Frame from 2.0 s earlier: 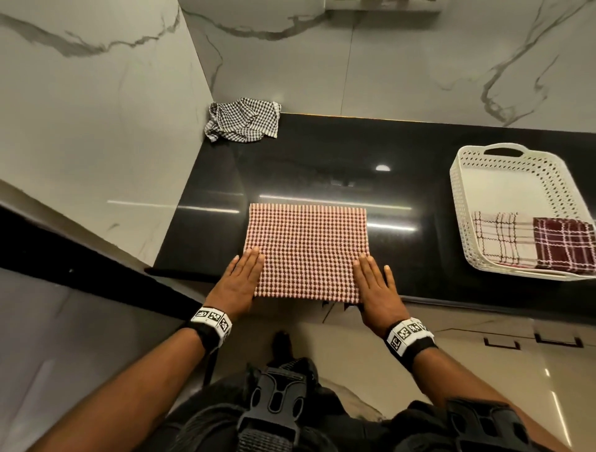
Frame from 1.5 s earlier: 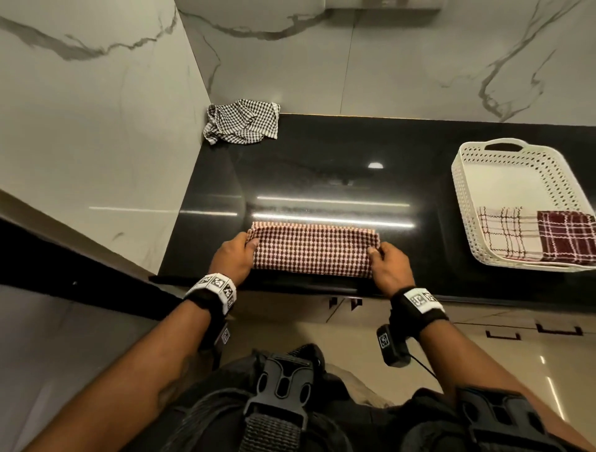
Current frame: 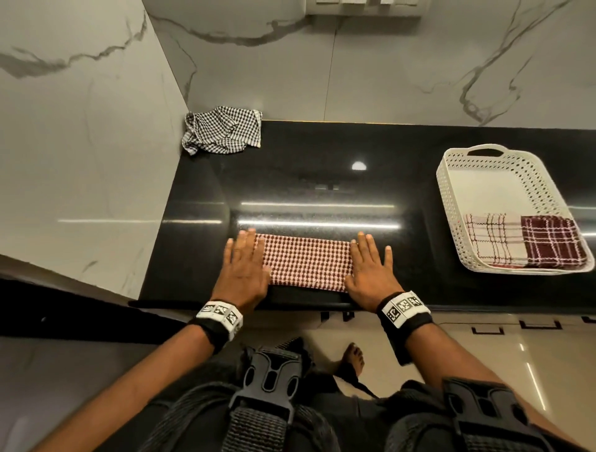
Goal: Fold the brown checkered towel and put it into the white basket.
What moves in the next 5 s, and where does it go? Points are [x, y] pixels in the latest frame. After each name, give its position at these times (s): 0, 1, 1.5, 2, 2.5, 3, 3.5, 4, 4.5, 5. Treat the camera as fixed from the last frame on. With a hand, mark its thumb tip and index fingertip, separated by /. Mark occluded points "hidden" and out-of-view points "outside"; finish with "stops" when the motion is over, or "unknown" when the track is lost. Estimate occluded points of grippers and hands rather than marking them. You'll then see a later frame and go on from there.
brown checkered towel: [305, 262] [305, 259] [305, 248] [305, 243] [307, 275] [309, 256] [309, 252] [310, 256] [335, 247] [493, 187]
left hand: [267, 272]/[263, 239] [278, 310]/[289, 283] [284, 262]/[276, 266] [298, 282]/[299, 254] [278, 318]/[296, 283] [290, 258]/[284, 253] [305, 262]/[309, 237] [304, 258]/[299, 231] [323, 250]/[321, 238] [471, 175]/[466, 174]
right hand: [346, 275]/[353, 242] [331, 318]/[317, 281] [325, 267]/[330, 273] [301, 286]/[311, 253] [330, 325]/[315, 287] [324, 259]/[330, 245] [307, 262]/[312, 236] [323, 262]/[338, 238] [350, 250]/[356, 233] [509, 187]/[504, 181]

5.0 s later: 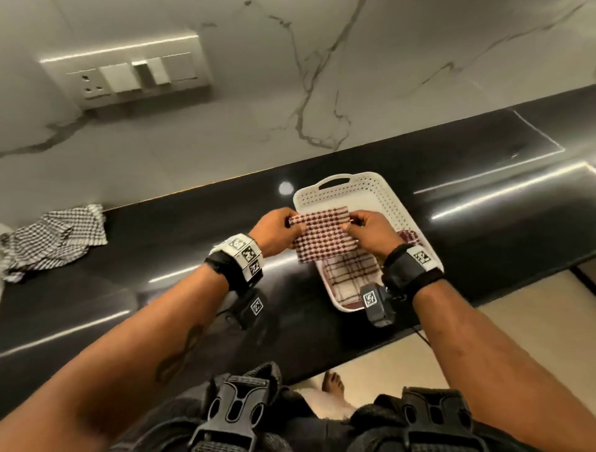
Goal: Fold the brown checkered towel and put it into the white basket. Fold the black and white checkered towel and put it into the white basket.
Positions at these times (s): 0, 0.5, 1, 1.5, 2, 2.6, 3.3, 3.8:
brown checkered towel: [323, 234] [360, 228] [351, 231] stops
black and white checkered towel: [53, 240] [53, 240] [53, 240] [53, 240] [59, 238] [112, 279] [99, 286] [111, 281]
left hand: [304, 226]/[302, 224] [341, 229]/[330, 227] [293, 198]/[295, 202] [73, 283]/[79, 277] [67, 275]/[57, 257] [102, 288]/[107, 289] [83, 256]/[101, 240] [75, 236]/[71, 212]
right hand: [342, 226]/[339, 220] [374, 221]/[375, 221] [329, 187]/[331, 187] [163, 332]/[163, 296] [160, 335]/[155, 292] [156, 335]/[154, 292] [81, 272]/[87, 259] [76, 212]/[78, 214]

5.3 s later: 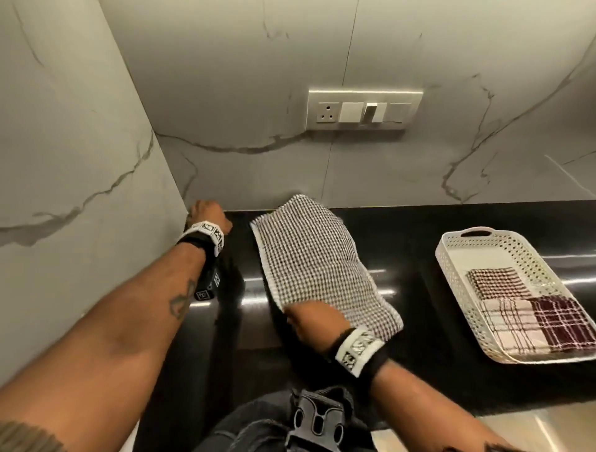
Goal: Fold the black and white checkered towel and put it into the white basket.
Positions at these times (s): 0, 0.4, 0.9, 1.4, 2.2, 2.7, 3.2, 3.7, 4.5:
black and white checkered towel: [319, 266] [323, 315] [343, 341] [353, 358] [370, 404] [350, 363] [327, 333] [326, 330] [321, 329]
left hand: [224, 224]/[215, 214] [281, 322]/[278, 304] [300, 414]/[301, 400] outside outside [276, 326]/[278, 325] [263, 293]/[266, 293] [262, 286]/[260, 280] [306, 325]/[296, 295]
right hand: [289, 321]/[287, 317] [330, 340]/[329, 320] [390, 373]/[388, 344] [414, 400]/[416, 366] outside [393, 311]/[391, 305] [366, 278]/[361, 280] [363, 271]/[364, 268] [323, 322]/[328, 293]

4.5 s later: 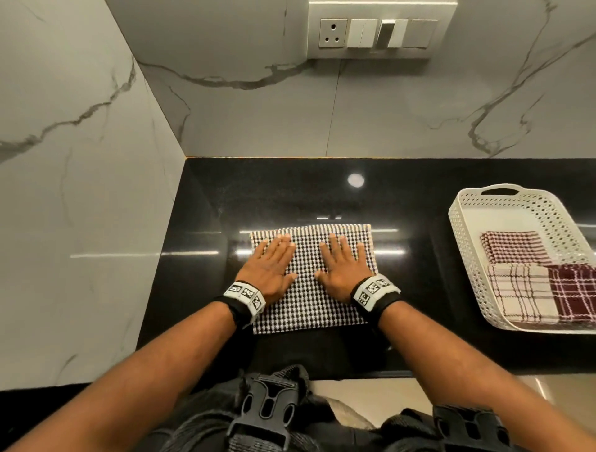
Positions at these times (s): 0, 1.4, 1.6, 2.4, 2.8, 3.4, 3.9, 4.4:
black and white checkered towel: [310, 277] [330, 337] [334, 341] [326, 323] [328, 325] [322, 322] [328, 314] [323, 316]
left hand: [297, 272]/[290, 242] [258, 393]/[272, 354] [264, 386]/[266, 375] [260, 318]/[253, 322] [287, 323]/[275, 308] [280, 345]/[267, 308] [337, 354]/[335, 333] [313, 398]/[320, 350]
right hand: [315, 270]/[325, 243] [403, 390]/[382, 349] [415, 376]/[401, 371] [390, 299]/[393, 302] [376, 308]/[376, 292] [363, 325]/[369, 289] [384, 340]/[385, 313] [357, 396]/[346, 339]

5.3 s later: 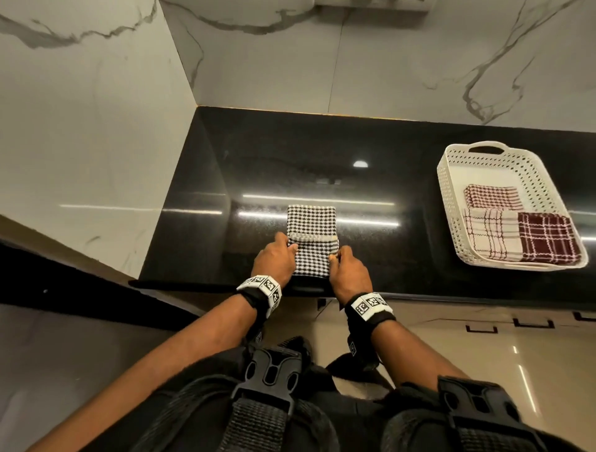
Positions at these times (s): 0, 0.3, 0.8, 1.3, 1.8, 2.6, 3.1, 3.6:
black and white checkered towel: [312, 240] [312, 235] [311, 243] [312, 244] [313, 239] [316, 242] [335, 239] [475, 179]
left hand: [294, 243]/[285, 244] [304, 259]/[303, 235] [305, 285]/[302, 244] [296, 263]/[296, 244] [297, 235]/[288, 221] [312, 245]/[313, 221] [333, 237]/[327, 230] [459, 161]/[457, 163]
right hand: [332, 255]/[339, 260] [321, 260]/[327, 238] [308, 290]/[320, 245] [326, 270]/[328, 247] [329, 232]/[341, 230] [315, 247]/[331, 224] [346, 243]/[357, 218] [500, 173]/[502, 165]

